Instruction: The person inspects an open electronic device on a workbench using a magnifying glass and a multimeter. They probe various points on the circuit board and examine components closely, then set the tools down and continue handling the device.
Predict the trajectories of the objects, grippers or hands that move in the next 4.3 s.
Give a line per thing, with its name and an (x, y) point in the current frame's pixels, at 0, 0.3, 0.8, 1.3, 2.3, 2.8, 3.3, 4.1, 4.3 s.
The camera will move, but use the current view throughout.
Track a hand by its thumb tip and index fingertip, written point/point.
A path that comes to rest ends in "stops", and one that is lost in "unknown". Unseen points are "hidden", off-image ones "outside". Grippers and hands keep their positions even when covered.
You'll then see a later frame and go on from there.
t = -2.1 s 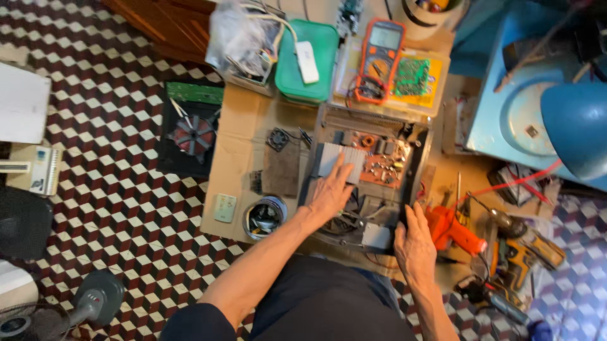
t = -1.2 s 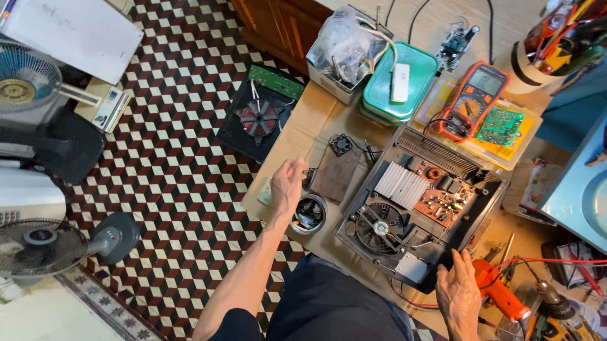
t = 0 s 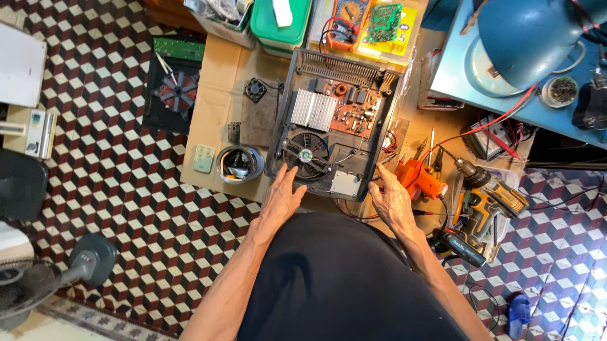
left hand: (303, 188)/(293, 167) (308, 173)/(301, 151) (328, 154)/(325, 122) (335, 133)/(334, 124) (349, 125)/(343, 120) (352, 123)/(343, 120) (348, 121)/(343, 122) stops

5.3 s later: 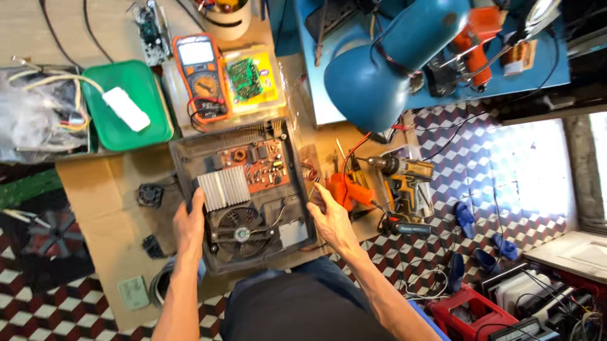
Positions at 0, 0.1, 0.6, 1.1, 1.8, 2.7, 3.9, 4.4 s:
open electronic device casing with circuit board and fan: (243, 196) (243, 194) (244, 190) (272, 173) (303, 153) (311, 147) (329, 160) (332, 160)
magnifying glass on a clip stand: (507, 45) (507, 45) (544, 2) outside (429, 141) (410, 138) (398, 127) (399, 128)
left hand: (198, 193)/(196, 198) (197, 190)/(195, 196) (198, 180)/(196, 200) (231, 164)/(224, 170) (251, 148)/(251, 154) (257, 141)/(250, 171) (269, 145)/(260, 179) (271, 146)/(258, 183)
right hand: (312, 200)/(318, 179) (331, 190)/(335, 173) (504, 36)/(511, 34) (572, 34)/(547, 43) (437, 174)/(426, 175) (423, 156)/(413, 152) (410, 151)/(403, 126) (411, 150)/(404, 127)

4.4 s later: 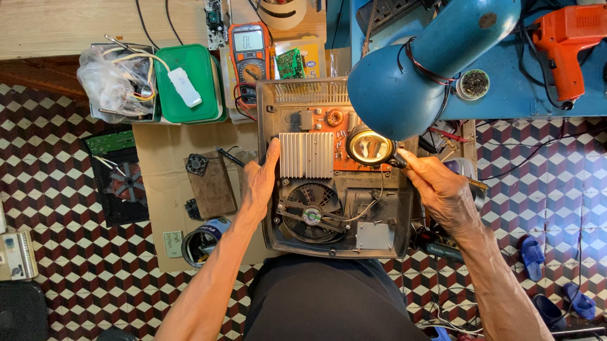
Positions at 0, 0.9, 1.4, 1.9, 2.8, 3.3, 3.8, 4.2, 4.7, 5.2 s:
open electronic device casing with circuit board and fan: (334, 169) (331, 169) (330, 169) (325, 170) (321, 171) stops
magnifying glass on a clip stand: (383, 153) (377, 156) (374, 156) (374, 159) (368, 157) stops
left hand: (277, 146)/(263, 176) (274, 145)/(269, 175) (272, 148)/(262, 177) (268, 151)/(260, 182) (263, 156)/(269, 173) (262, 158)/(260, 171) (261, 158)/(262, 168) (260, 158)/(258, 163) (261, 158)/(260, 170) (259, 160)/(263, 172)
right hand: (408, 175)/(404, 151) (400, 176)/(397, 154) (395, 178)/(392, 154) (395, 181)/(392, 157) (390, 179)/(387, 157) (391, 178)/(387, 156) (392, 177)/(387, 155) (391, 178)/(387, 156) stops

